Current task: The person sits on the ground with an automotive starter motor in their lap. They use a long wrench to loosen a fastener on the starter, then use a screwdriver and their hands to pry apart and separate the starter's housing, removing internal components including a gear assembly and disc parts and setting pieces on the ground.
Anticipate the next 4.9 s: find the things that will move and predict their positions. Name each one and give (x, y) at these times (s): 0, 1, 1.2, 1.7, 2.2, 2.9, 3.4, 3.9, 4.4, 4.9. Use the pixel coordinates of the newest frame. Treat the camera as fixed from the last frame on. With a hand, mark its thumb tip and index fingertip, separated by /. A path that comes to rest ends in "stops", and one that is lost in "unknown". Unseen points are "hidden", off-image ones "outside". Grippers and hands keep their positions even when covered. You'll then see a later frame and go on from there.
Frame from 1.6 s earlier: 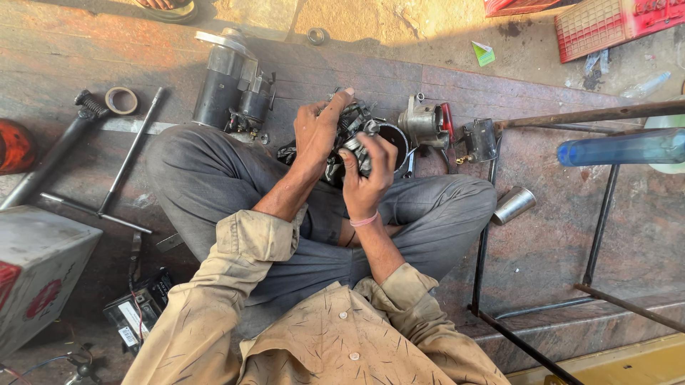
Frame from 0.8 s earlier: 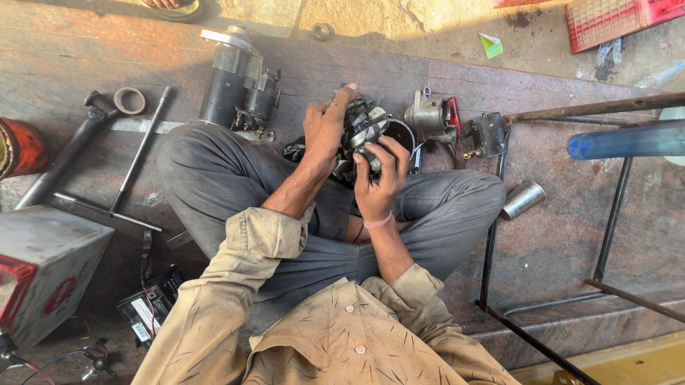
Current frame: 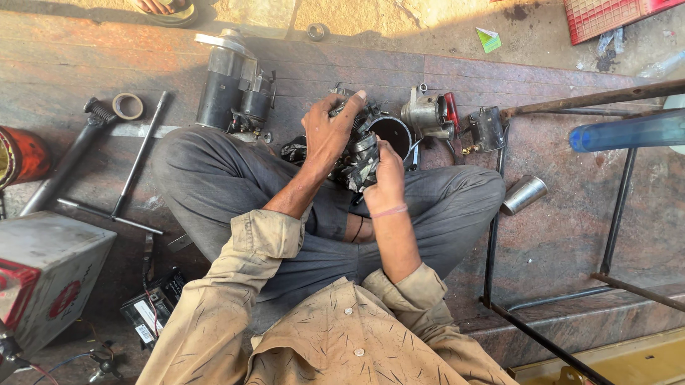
starter gear and drive assembly: (353, 128) (357, 132) (365, 132) (374, 106) (357, 136) (326, 136) (351, 142) (349, 133) (356, 141) (360, 156)
black and white patterned rag: (359, 163) (357, 170) (376, 163) (353, 154) (365, 168) (333, 179) (361, 176) (387, 174) (375, 162) (366, 168)
left hand: (361, 96)/(354, 107) (366, 100)/(351, 105) (367, 102)/(355, 104) (372, 60)/(364, 57) (365, 112)/(348, 107) (335, 123)/(323, 111) (364, 130)/(350, 113) (354, 114)/(340, 102) (360, 117)/(353, 115) (372, 125)/(359, 118)
right hand: (379, 139)/(373, 139) (386, 146)/(373, 138) (403, 151)/(394, 153) (365, 102)/(373, 98) (375, 154)/(363, 150) (351, 153)/(347, 154) (389, 156)/(377, 149) (432, 163)/(415, 156) (357, 164)/(373, 153) (376, 153)/(375, 145)

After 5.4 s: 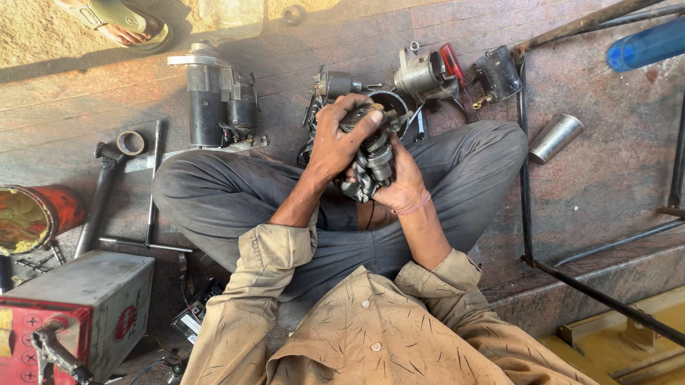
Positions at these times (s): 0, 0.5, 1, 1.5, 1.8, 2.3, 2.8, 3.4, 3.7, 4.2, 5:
starter gear and drive assembly: (370, 139) (369, 140) (363, 139) (360, 141) (363, 138) (359, 140) (351, 131) (357, 142) stops
black and white patterned rag: (361, 180) (358, 180) (363, 176) (355, 174) (347, 175) (346, 181) (396, 163) (386, 155) (384, 153) (385, 147) (374, 171)
left hand: (377, 118)/(370, 106) (379, 122)/(371, 106) (373, 111)/(355, 106) (363, 106)/(366, 106) (370, 119)/(368, 104) (373, 115)/(361, 108) (366, 115)/(345, 97) (372, 125)/(359, 113) (379, 134)/(359, 114) (377, 128)/(361, 112) (370, 124)/(346, 115)
right hand: (390, 127)/(360, 133) (401, 135)/(363, 132) (385, 136)/(369, 136) (388, 127)/(365, 130) (383, 133)/(365, 134) (380, 143)/(374, 140) (439, 145)/(422, 142) (383, 126)/(384, 118) (404, 109)/(396, 107) (397, 121)/(396, 117) (362, 168)/(369, 158)

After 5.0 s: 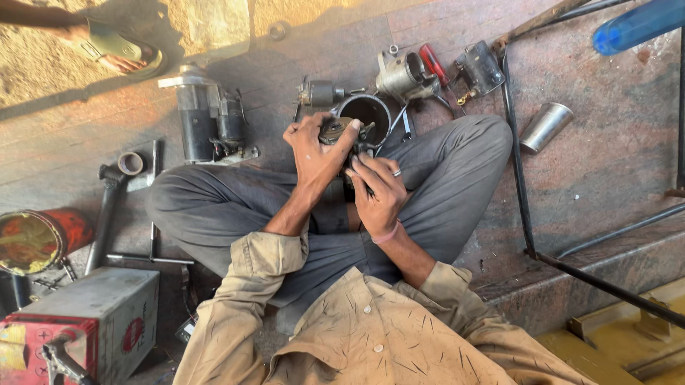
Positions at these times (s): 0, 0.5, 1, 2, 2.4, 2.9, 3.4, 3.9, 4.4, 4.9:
starter gear and drive assembly: (345, 144) (360, 141) (358, 142) (359, 138) (356, 134) stops
black and white patterned rag: (362, 173) (391, 171) (380, 139) (382, 137) (374, 127) (367, 120) (359, 124) (373, 132) (374, 145) (357, 125)
left hand: (356, 128)/(333, 121) (386, 156)/(353, 112) (379, 159)/(355, 114) (384, 168)/(354, 113) (370, 147)/(352, 106) (364, 143)/(348, 106) (372, 150)/(351, 107) (375, 159)/(357, 110) (378, 152)/(357, 109) (374, 153)/(355, 107)
right hand: (351, 172)/(356, 161) (416, 156)/(417, 146) (353, 164)/(365, 129) (365, 164)/(376, 141) (345, 153)/(358, 123) (336, 146)/(353, 106) (332, 160)/(344, 127) (363, 169)/(368, 151) (361, 146)/(373, 123) (336, 157)/(347, 125)

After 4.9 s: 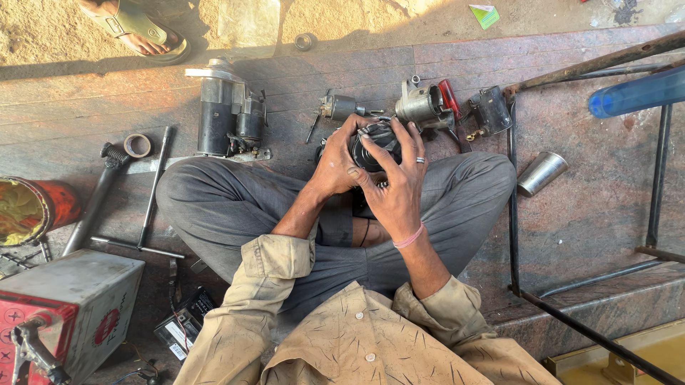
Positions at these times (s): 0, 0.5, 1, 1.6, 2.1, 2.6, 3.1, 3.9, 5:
black and white patterned rag: (382, 144) (387, 187) (378, 215) (388, 206) stops
long red-handled screwdriver: (458, 118) (458, 118) (458, 118) (458, 118) (468, 116) (478, 114) (487, 112) (477, 207) (468, 222)
left hand: (386, 173)/(373, 127) (386, 179)/(378, 131) (384, 182)/(378, 133) (380, 181)/(377, 135) (381, 186)/(382, 137) (382, 180)/(377, 132) (382, 180)/(378, 132) (386, 179)/(376, 132) (382, 171)/(372, 132)
right hand: (351, 171)/(365, 143) (403, 154)/(405, 142) (395, 208)/(386, 219) (463, 127)/(465, 121) (454, 128)/(462, 123) (450, 129)/(460, 116) (477, 89)/(477, 99) (500, 213)/(484, 213) (469, 228)/(458, 222)

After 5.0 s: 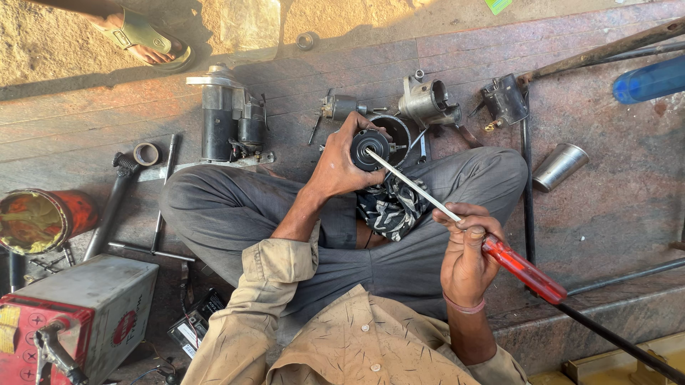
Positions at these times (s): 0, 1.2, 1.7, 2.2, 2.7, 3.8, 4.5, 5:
long red-handled screwdriver: (468, 226) (465, 229) (470, 220) (462, 227) (446, 202) (525, 207) (509, 220) (509, 220)
left hand: (385, 171)/(373, 132) (388, 171)/(372, 133) (392, 171)/(378, 135) (389, 170)/(383, 131) (384, 175)/(378, 133) (387, 176)/(389, 139) (389, 177)/(388, 135) (393, 170)/(391, 128)
right hand: (475, 229)/(464, 223) (466, 225)/(452, 226) (489, 218)/(467, 220) (474, 224)/(452, 223) (478, 205)/(459, 209) (518, 185)/(527, 193) (360, 186)/(381, 143) (357, 167)/(380, 125)

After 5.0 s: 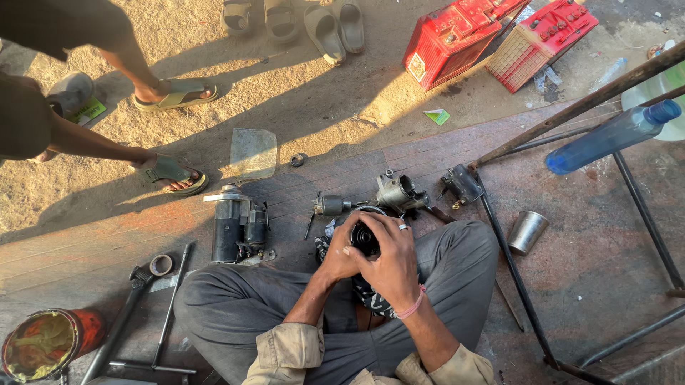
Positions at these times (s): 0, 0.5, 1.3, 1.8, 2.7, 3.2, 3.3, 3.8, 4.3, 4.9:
black and white patterned rag: (371, 294) (371, 294) (371, 294) (371, 294) (371, 294) (371, 294) (371, 294) (395, 263) (390, 278) (376, 271)
round black gear cover disc: (365, 235) (438, 224) (436, 206) (445, 188) (448, 196) (427, 189) stops
left hand: (382, 252)/(374, 216) (382, 255)/(375, 223) (381, 255)/(375, 223) (379, 257)/(372, 224) (378, 257)/(371, 223) (381, 258)/(374, 222) (382, 257)/(374, 222) (386, 262)/(376, 223) (387, 267)/(380, 222) (390, 252)/(379, 217)
right hand: (348, 251)/(362, 214) (476, 238)/(435, 201) (473, 195)/(438, 192) (487, 187)/(451, 178) (454, 164)/(440, 180) (436, 192)/(438, 191) (410, 228)/(412, 223) (410, 249)/(413, 236) (403, 278)/(394, 260) (383, 275)/(384, 254)

